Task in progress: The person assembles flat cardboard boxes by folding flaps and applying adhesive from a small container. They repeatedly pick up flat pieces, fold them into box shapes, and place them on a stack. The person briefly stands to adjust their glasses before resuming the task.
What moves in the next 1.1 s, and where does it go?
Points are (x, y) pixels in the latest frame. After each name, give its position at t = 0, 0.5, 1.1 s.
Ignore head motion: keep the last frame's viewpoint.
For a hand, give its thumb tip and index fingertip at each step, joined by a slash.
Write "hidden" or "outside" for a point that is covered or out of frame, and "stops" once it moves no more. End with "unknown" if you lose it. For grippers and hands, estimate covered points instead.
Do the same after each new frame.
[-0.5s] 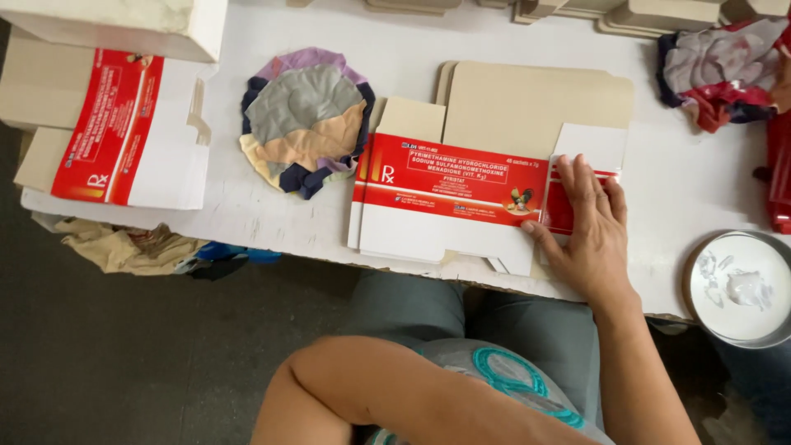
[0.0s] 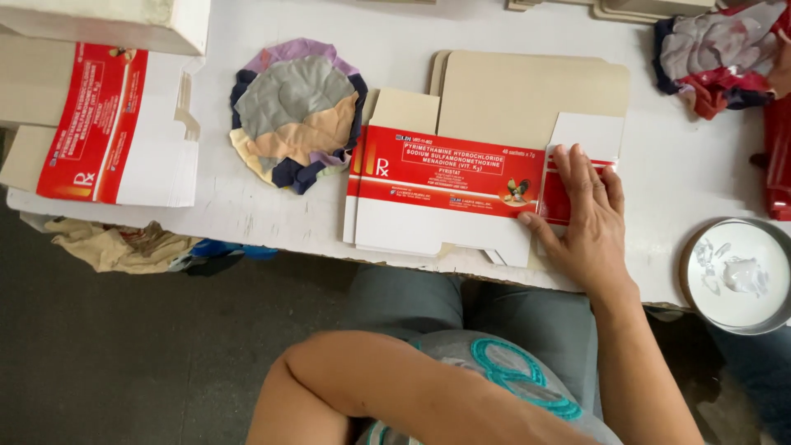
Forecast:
right hand: (522, 214)/(571, 146) (531, 224)/(583, 160) (515, 244)/(585, 162)

